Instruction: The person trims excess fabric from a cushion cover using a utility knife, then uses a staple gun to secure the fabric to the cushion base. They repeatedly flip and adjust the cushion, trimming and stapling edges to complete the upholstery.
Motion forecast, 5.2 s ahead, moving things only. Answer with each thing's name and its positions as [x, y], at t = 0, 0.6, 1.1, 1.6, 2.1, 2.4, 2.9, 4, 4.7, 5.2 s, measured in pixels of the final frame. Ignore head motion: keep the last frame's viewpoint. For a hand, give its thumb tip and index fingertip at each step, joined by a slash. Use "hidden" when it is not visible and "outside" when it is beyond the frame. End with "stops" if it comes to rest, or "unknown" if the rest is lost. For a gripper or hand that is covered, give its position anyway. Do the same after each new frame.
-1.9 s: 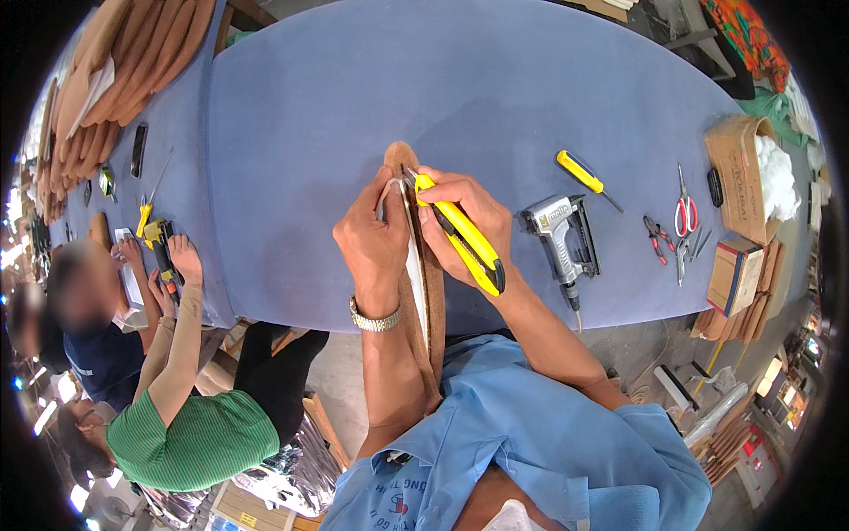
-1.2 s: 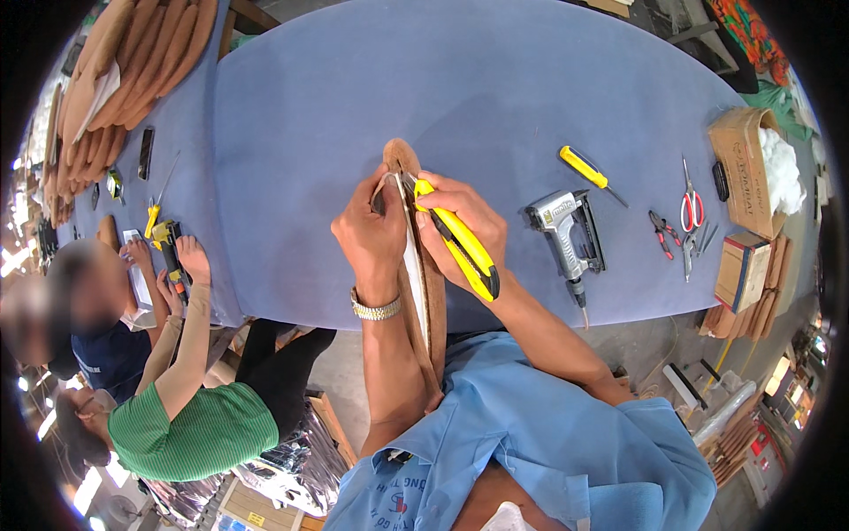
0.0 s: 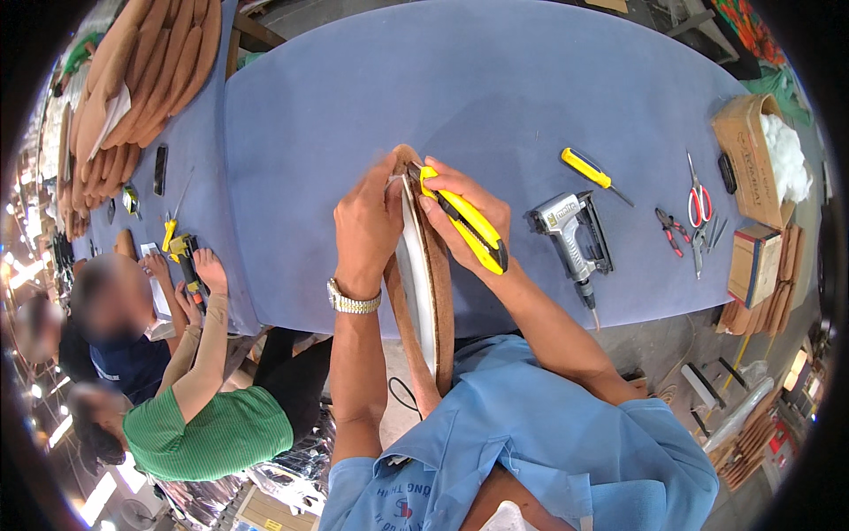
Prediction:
brown fabric-covered cushion: [421, 276] [418, 276] [421, 278] [445, 280] [454, 278] [456, 266] [469, 283] [445, 279] [433, 293] [435, 289]
yellow utility knife: [463, 219] [463, 214] [463, 229] [613, 174] [619, 191] stops
silver pneumatic staple gun: [573, 238] [573, 238] [573, 238] [573, 238] [570, 231] [589, 209] [598, 219] stops
left hand: [396, 176]/[390, 154] [392, 178]/[385, 165] [396, 174]/[390, 166] [435, 171]/[427, 164] [427, 236]/[428, 226] [407, 333]/[397, 324] [405, 333]/[396, 324] [339, 291]/[323, 285] [501, 279]/[512, 266] [504, 273]/[514, 259]
right hand: [427, 198]/[429, 182] [425, 193]/[429, 176] [429, 205]/[431, 192] [604, 186]/[616, 177] [560, 246]/[566, 211] [592, 238]/[601, 208] [551, 127]/[517, 137] [527, 267]/[530, 241] [534, 249]/[527, 227] [535, 245]/[533, 228]

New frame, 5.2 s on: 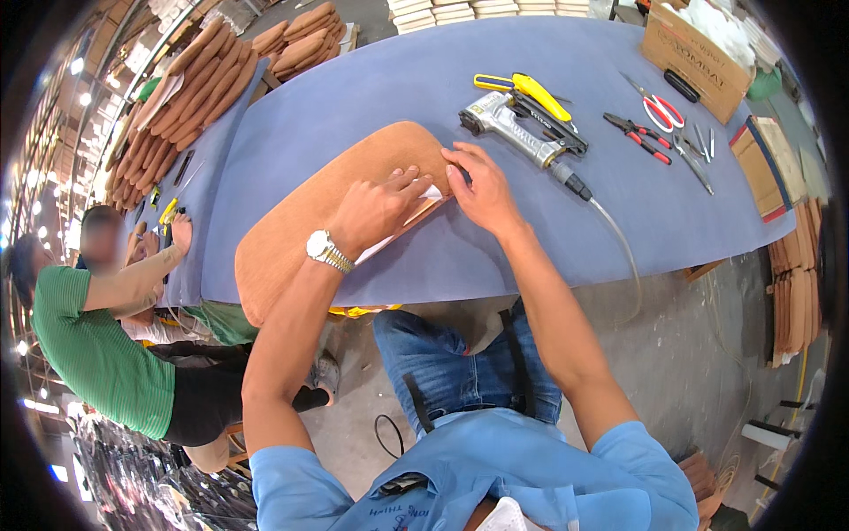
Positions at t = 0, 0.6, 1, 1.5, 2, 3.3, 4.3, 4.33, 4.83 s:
brown fabric-covered cushion: [332, 212] [323, 224] [325, 234] [335, 225] [343, 220] [336, 224] [339, 219] stops
yellow-handled screwdriver: [499, 84] [499, 84] hidden hidden hidden [497, 82] [492, 169] [492, 169] [484, 157]
left hand: [419, 204]/[425, 180] [437, 175]/[443, 158] [446, 161]/[446, 154] [446, 156]/[443, 149] [443, 165]/[447, 146] [447, 171]/[452, 159] [457, 161]/[466, 159] [456, 161]/[466, 159] [458, 161]/[460, 152]
right hand: [450, 165]/[445, 149] [454, 175]/[463, 161] [454, 163]/[458, 151] [457, 158]/[459, 149] [456, 164]/[454, 156] [494, 75]/[494, 53] [466, 172]/[478, 171] [466, 172]/[477, 171] [460, 162]/[473, 160]

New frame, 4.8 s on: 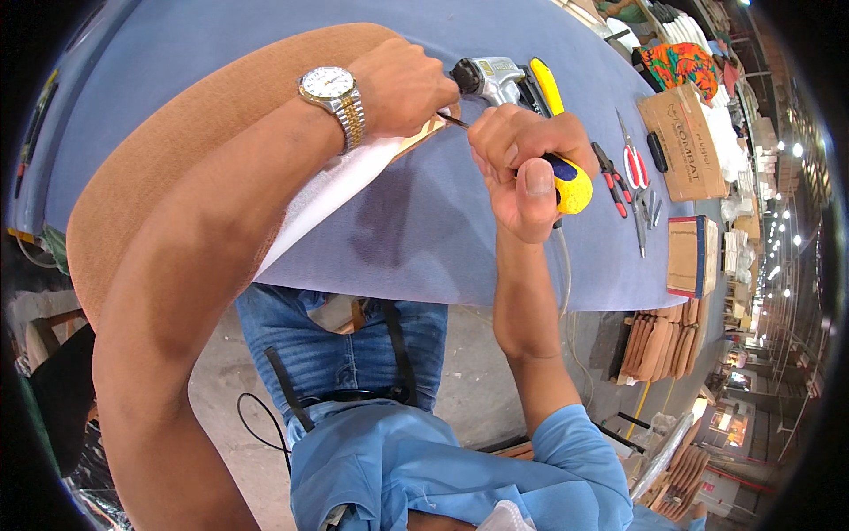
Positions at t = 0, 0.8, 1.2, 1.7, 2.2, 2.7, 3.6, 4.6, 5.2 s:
brown fabric-covered cushion: [236, 133] [250, 137] [255, 138] [244, 156] [283, 167] [287, 153] [288, 163] [324, 147] [296, 161]
yellow-handled screwdriver: [533, 162] [537, 87] [551, 51] [599, 63] [639, 74] [635, 55] [678, 88] [679, 125] [663, 70]
left hand: [432, 114]/[436, 104] [420, 109]/[412, 101] [410, 105]/[419, 89] [410, 98]/[407, 91] [419, 93]/[413, 75] [421, 93]/[420, 79] [408, 89]/[424, 75] [407, 94]/[422, 73] [404, 97]/[417, 79]
right hand: [527, 164]/[519, 157] [524, 37]/[516, 58] outside/[492, 10] outside/[485, 11] outside/[483, 9] outside/[502, 4] outside [716, 76]/[690, 80] outside

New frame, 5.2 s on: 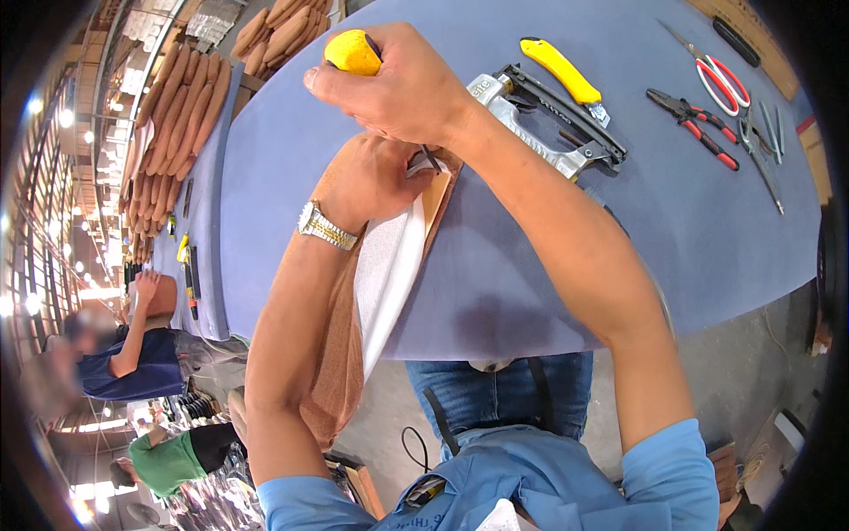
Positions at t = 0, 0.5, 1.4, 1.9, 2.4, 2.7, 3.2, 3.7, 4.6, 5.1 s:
brown fabric-covered cushion: [361, 276] [356, 282] [357, 285] [358, 279] [364, 268] [348, 273] [280, 326] [289, 331] [278, 332] [295, 321]
yellow-handled screwdriver: [374, 80] [352, 122] [361, 119] [381, 66] [504, 61] [549, 67] [596, 76] [632, 108] stops
left hand: [422, 179]/[425, 154] [418, 175]/[429, 146] [419, 178]/[429, 145] [421, 171]/[431, 146] [418, 173]/[426, 145] [361, 188]/[371, 143] [283, 256]/[300, 219] [307, 286]/[295, 236] [352, 319]/[348, 302] [383, 334]/[381, 327]
right hand: [312, 87]/[333, 96] [306, 149]/[313, 120] [306, 154]/[318, 129] [304, 102]/[328, 90] outside outside [583, 82]/[595, 46] [362, 295]/[344, 207] [373, 297]/[356, 248] [404, 308]/[380, 262]

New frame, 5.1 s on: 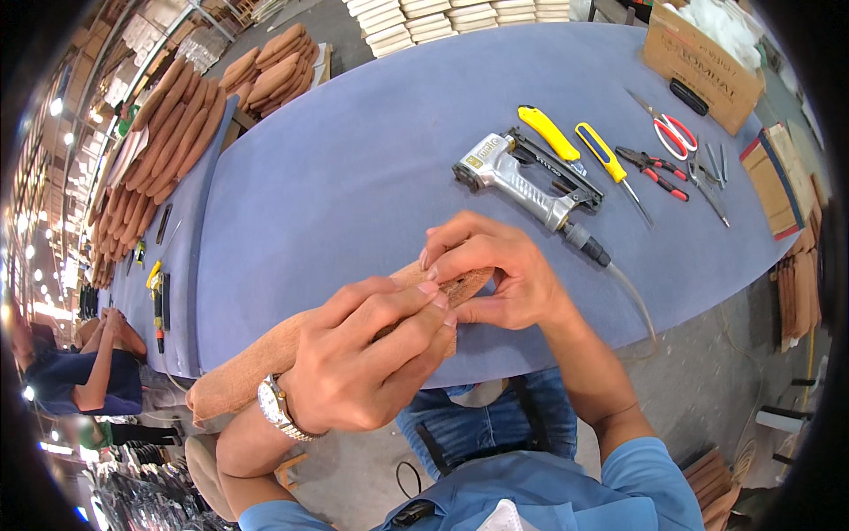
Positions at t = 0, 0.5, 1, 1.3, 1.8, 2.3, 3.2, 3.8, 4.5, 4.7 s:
brown fabric-covered cushion: [338, 332] [321, 304] [266, 354] [260, 380] [264, 332] [287, 334] [263, 351] [271, 344] [286, 335] [288, 371]
yellow utility knife: [549, 134] [549, 134] [549, 134] [549, 134] [549, 134] [549, 134] [552, 93] [352, 396] [312, 401] [299, 397]
left hand: [432, 341]/[440, 329] [305, 370]/[263, 335] [199, 372]/[198, 348] [234, 408]/[234, 387] [298, 397]/[278, 376] [271, 386]/[268, 362] [238, 412]/[270, 399] [239, 407]/[272, 382] [245, 411]/[275, 390] [251, 438]/[267, 404]
right hand: [442, 321]/[432, 274] [467, 250]/[467, 186] [354, 249]/[326, 181] [241, 390]/[204, 377] [277, 343]/[271, 331] [254, 384]/[237, 356] [556, 104]/[566, 90] [503, 295]/[383, 220] [339, 397]/[303, 332] [307, 389]/[279, 334]

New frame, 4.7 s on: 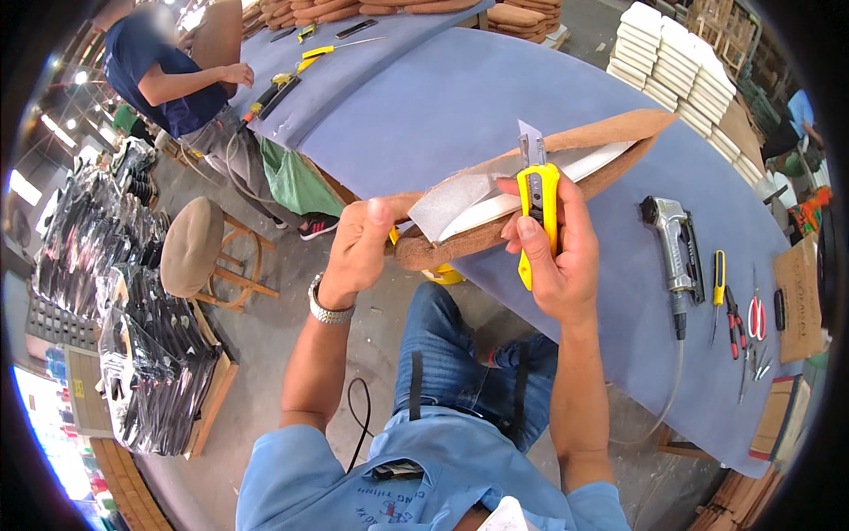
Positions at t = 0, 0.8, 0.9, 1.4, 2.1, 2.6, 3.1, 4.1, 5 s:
yellow utility knife: [537, 212] [539, 216] [535, 218] [536, 225] [518, 264] [519, 268] [514, 267] [517, 255] [516, 216]
left hand: [400, 211]/[433, 203] [437, 228]/[443, 201] [420, 228]/[438, 180] [475, 201]/[471, 192] [471, 207]/[472, 198] [472, 211]/[471, 204] [466, 209]/[473, 202] [469, 207]/[464, 204] [432, 258]/[422, 192]
right hand: [525, 216]/[535, 165] [528, 223]/[535, 176] [525, 223]/[532, 176] [521, 242]/[520, 195] [504, 277]/[502, 257] [501, 279]/[502, 262] [501, 277]/[491, 250] [508, 264]/[500, 239] [526, 229]/[511, 204]

